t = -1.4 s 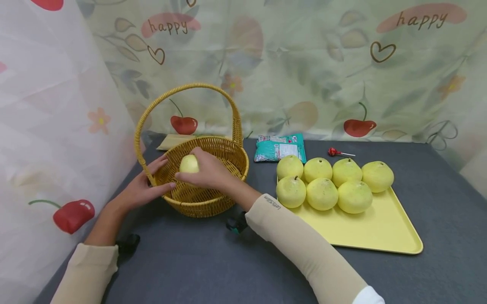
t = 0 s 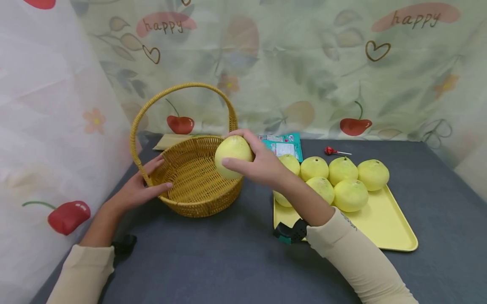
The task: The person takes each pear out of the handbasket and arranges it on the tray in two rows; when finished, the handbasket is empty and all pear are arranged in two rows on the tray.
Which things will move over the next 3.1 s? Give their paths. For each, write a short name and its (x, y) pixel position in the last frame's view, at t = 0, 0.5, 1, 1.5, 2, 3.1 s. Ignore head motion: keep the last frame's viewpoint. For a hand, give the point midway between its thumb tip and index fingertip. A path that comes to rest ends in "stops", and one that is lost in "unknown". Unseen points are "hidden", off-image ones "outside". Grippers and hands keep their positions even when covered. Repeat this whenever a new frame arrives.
yellow-green pear: (234, 157) (277, 158) (318, 161) (368, 171) (392, 177) (384, 197)
right hand: (227, 149) (269, 150) (309, 152) (357, 162) (379, 169) (375, 191)

